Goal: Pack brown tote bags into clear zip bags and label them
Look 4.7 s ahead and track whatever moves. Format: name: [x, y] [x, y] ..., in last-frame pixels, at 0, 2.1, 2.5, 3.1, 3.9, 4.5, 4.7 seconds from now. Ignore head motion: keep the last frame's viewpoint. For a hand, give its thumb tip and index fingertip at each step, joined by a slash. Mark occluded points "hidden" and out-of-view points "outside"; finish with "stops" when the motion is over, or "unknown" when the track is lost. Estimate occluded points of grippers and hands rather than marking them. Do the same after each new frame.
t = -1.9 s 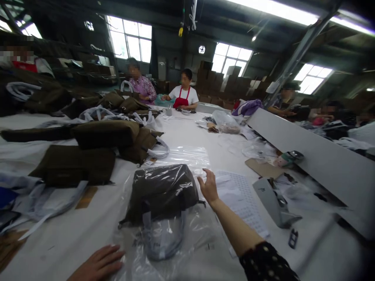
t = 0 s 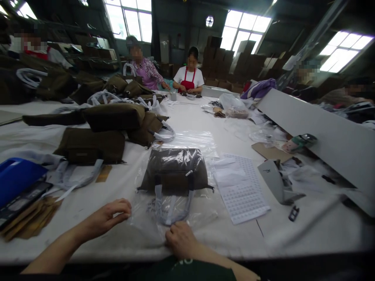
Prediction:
brown tote bag in clear plastic wrap: [175, 173] hidden [197, 170] [180, 170] [188, 172] [181, 186] [176, 190]
piece of clear tape: hidden hidden [302, 195] [171, 177] hidden hidden hidden
right hand: [169, 248]/[171, 240] [311, 190]/[309, 189] [298, 196]/[304, 201] [171, 180]/[173, 174] [208, 216]/[202, 216] [201, 210]/[197, 211] [193, 207]/[193, 209]

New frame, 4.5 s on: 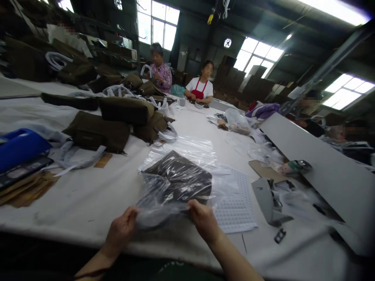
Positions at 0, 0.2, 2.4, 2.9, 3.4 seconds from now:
brown tote bag in clear plastic wrap: [178, 181] [174, 184] hidden [175, 185] [173, 187]
piece of clear tape: hidden hidden [292, 217] [203, 182] hidden
right hand: [191, 211]/[186, 212] [183, 208]/[183, 210] [292, 222]/[298, 232] [206, 183]/[209, 186] unknown

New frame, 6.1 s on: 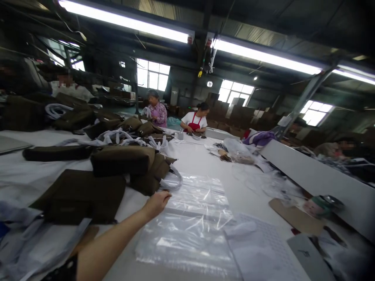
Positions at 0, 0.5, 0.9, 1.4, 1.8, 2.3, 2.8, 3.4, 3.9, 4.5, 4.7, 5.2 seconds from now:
brown tote bag with wrapped handles: [150, 176] [150, 175] [167, 187] outside outside outside outside outside outside outside stops
clear plastic zip bag: [185, 238] [185, 238] [185, 238] [185, 238] [185, 238] [185, 238] [185, 238] [185, 238] [185, 238] [191, 227] [191, 227] [194, 228]
left hand: [170, 198]/[173, 197] [182, 178]/[180, 178] [174, 161]/[177, 157] outside outside outside outside/[202, 261] outside outside/[202, 278] [175, 249]/[180, 230] [177, 239]/[179, 230] [172, 245]/[174, 240]

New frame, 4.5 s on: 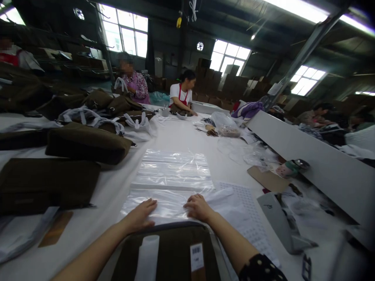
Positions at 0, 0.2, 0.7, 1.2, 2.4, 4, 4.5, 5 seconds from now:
brown tote bag with wrapped handles: [167, 256] [167, 256] [167, 256] [167, 256] [167, 256] [167, 256] [167, 256] [176, 248]
clear plastic zip bag: [170, 201] [169, 202] [171, 203] [174, 201] [171, 202] [165, 271] [171, 280] outside
left hand: [153, 222]/[159, 206] [154, 214]/[157, 206] [148, 220]/[150, 216] [147, 218]/[150, 210] [137, 207]/[129, 216] unknown
right hand: [190, 213]/[186, 206] [191, 196]/[189, 195] [198, 216]/[195, 215] [204, 207]/[202, 209] [208, 208]/[206, 209] outside unknown

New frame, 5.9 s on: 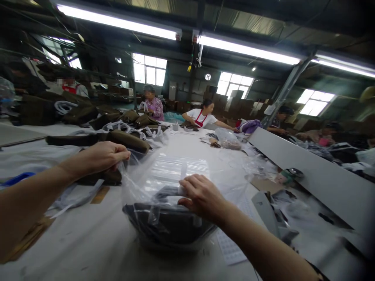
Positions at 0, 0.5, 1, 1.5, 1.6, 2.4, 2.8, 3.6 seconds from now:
brown tote bag with wrapped handles: [170, 222] [164, 218] [159, 224] [169, 213] [165, 209] [166, 206] [178, 170] [176, 194]
clear plastic zip bag: [173, 205] [169, 201] [166, 204] [167, 199] [167, 195] [167, 191] [178, 171] [176, 206]
left hand: [131, 158]/[123, 165] [132, 149]/[133, 147] [170, 153]/[166, 157] [120, 167]/[112, 167] [118, 161]/[113, 159] [123, 153]/[127, 157] [131, 161]/[133, 169] unknown
right hand: [182, 203]/[185, 191] [174, 209]/[166, 200] [176, 202]/[169, 199] [197, 186]/[194, 176] [217, 180]/[217, 179] [219, 163]/[218, 166] [225, 174]/[224, 178] [247, 233]/[245, 225]

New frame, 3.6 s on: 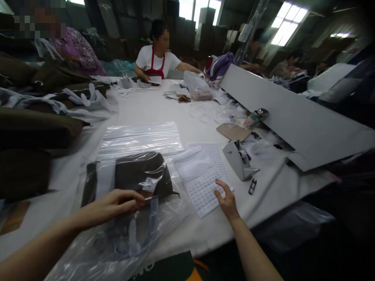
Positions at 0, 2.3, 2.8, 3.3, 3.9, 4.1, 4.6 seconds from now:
white label sheet: [196, 168] [194, 170] [193, 172] [194, 169] [183, 166] stops
small white label sticker: hidden hidden hidden [208, 175] [135, 173] [67, 187] [83, 171]
right hand: [214, 191]/[213, 183] [208, 177]/[209, 177] [207, 177]/[209, 179] [209, 177]/[209, 179] [133, 173]/[141, 177] [68, 183]/[81, 185] [84, 170]/[87, 174]

